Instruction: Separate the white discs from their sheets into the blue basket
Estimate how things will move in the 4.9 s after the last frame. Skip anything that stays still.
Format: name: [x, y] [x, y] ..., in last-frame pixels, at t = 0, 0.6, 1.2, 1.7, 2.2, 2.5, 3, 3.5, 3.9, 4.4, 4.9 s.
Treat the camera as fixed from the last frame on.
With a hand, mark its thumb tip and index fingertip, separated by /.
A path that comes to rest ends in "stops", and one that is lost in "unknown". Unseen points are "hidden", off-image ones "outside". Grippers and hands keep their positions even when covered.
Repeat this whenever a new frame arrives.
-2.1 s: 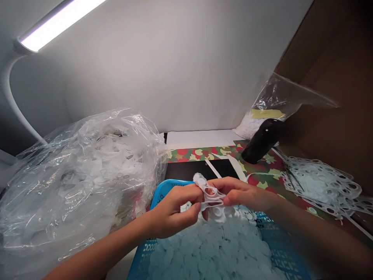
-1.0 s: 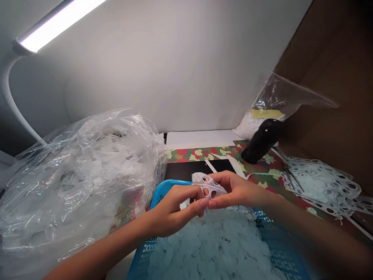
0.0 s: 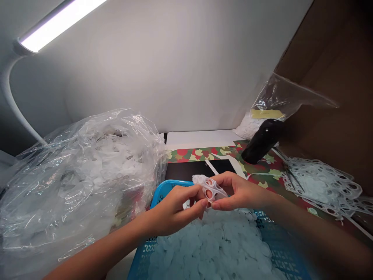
white perforated disc sheet: [209, 191] [209, 193] [208, 191] [209, 191] [212, 195] [214, 199] [211, 194] [210, 191] [207, 190] [206, 192] [205, 197]
left hand: [208, 203]/[204, 215] [201, 208]/[196, 216] [212, 211]/[201, 218] [204, 202]/[197, 213] [202, 222]/[203, 216] [195, 229]/[207, 221] [197, 189]/[193, 179] [201, 185]/[201, 190] [202, 189]/[199, 190] [199, 188]/[198, 193] [195, 190]/[192, 190]
right hand: [214, 209]/[212, 206] [221, 211]/[213, 207] [210, 211]/[207, 209] [219, 210]/[212, 206] [221, 216]/[208, 213] [227, 214]/[216, 216] [213, 212]/[213, 205] [208, 206]/[212, 201] [210, 199]/[213, 198] [211, 198]/[216, 202] [212, 201]/[217, 207]

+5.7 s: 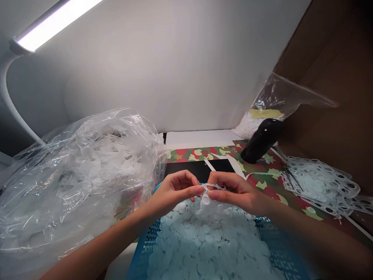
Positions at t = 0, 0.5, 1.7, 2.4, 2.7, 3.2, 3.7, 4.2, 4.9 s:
white perforated disc sheet: [208, 196] [208, 203] [219, 192] [210, 194] [209, 194] [210, 199] [210, 198] [210, 199] [213, 210]
left hand: [205, 189]/[199, 189] [196, 202]/[194, 203] [200, 195]/[194, 208] [210, 212]/[194, 226] [210, 210]/[197, 227] [208, 217]/[202, 231] [198, 211]/[201, 228] [210, 215]/[203, 229] [209, 227]/[197, 238]
right hand: [211, 194]/[215, 201] [216, 201]/[224, 204] [225, 189]/[229, 192] [209, 206]/[214, 208] [209, 204]/[215, 206] [210, 212]/[211, 216] [209, 211]/[211, 213] [209, 211]/[211, 213] [216, 217]/[217, 221]

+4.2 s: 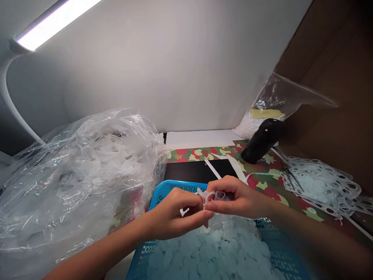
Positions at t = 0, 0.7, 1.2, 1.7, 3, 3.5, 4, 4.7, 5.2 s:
white perforated disc sheet: [210, 199] [214, 211] [214, 209] [213, 213] [214, 212] [216, 219] [215, 210] [215, 205] [215, 205]
left hand: [210, 216]/[204, 229] [209, 227]/[197, 238] [207, 225]/[187, 228] [205, 228]/[183, 225] [206, 232]/[190, 233] [198, 239]/[187, 236] [200, 229]/[177, 228] [202, 209]/[179, 206] [205, 200]/[200, 209]
right hand: [209, 211]/[211, 213] [216, 217]/[218, 222] [215, 227]/[216, 220] [215, 237]/[217, 227] [215, 235]/[218, 225] [220, 241]/[220, 232] [226, 224]/[229, 215] [219, 223]/[221, 214] [218, 221]/[219, 213]

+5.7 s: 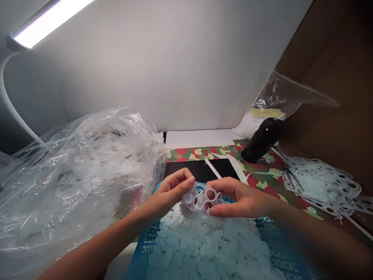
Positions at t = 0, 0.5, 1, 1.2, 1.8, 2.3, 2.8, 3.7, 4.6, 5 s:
white perforated disc sheet: [202, 201] [194, 201] [196, 206] [195, 205] [202, 205] stops
left hand: [193, 179]/[187, 189] [191, 174]/[186, 185] [195, 179]/[190, 190] [194, 178]/[190, 189] [206, 199]/[199, 202] [205, 198]/[198, 202] [204, 196]/[197, 200] [204, 196]/[198, 200] [205, 196]/[197, 200] [208, 199]/[200, 203]
right hand: [212, 214]/[210, 210] [210, 218]/[209, 217] [211, 225]/[208, 224] [211, 222]/[205, 221] [209, 218]/[205, 218] [209, 220]/[204, 218] [208, 218]/[207, 217] [208, 217]/[206, 217] [207, 217]/[206, 218] [208, 221]/[208, 219]

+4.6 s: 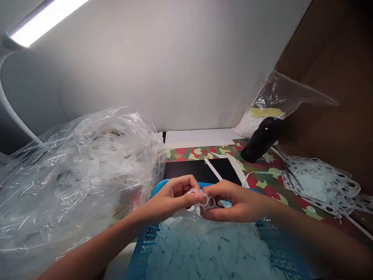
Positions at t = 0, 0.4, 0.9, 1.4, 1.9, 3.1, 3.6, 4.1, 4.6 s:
white perforated disc sheet: [201, 205] [201, 205] [203, 203] [199, 203] [199, 202] [202, 203] [204, 207] [207, 215] [207, 216]
left hand: [204, 195]/[196, 200] [207, 199]/[199, 203] [204, 192]/[199, 196] [199, 184]/[195, 189] [209, 215]/[204, 211] [198, 198]/[189, 198] [199, 200]/[192, 200] [207, 211]/[201, 212] [206, 207]/[202, 210]
right hand: [207, 217]/[206, 218] [207, 220]/[207, 219] [208, 217]/[206, 217] [209, 215]/[204, 213] [212, 207]/[214, 207] [222, 207]/[219, 202] [224, 227]/[218, 214] [229, 238]/[224, 228] [232, 237]/[226, 226]

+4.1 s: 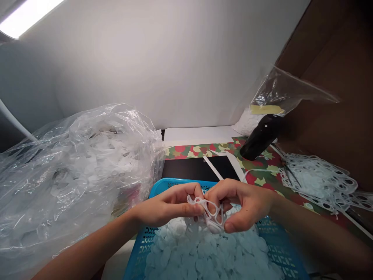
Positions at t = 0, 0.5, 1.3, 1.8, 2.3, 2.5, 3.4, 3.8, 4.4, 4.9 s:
white perforated disc sheet: [206, 212] [206, 214] [204, 202] [202, 194] [208, 191] [210, 193] [211, 211] [198, 191] [203, 187] [211, 186]
left hand: [206, 208]/[199, 209] [205, 205]/[201, 208] [202, 211]/[201, 198] [207, 210]/[204, 191] [208, 215]/[200, 203] [213, 223]/[206, 208] [209, 223]/[204, 194] [208, 200]/[208, 205] [197, 179]/[211, 179] [200, 187]/[205, 187]
right hand: [228, 236]/[222, 225] [231, 235]/[225, 224] [219, 219]/[223, 211] [211, 204]/[226, 196] [210, 206]/[217, 205] [208, 211]/[205, 212] [225, 241]/[235, 220] [205, 187]/[214, 187] [210, 158]/[214, 157] [214, 186]/[225, 180]

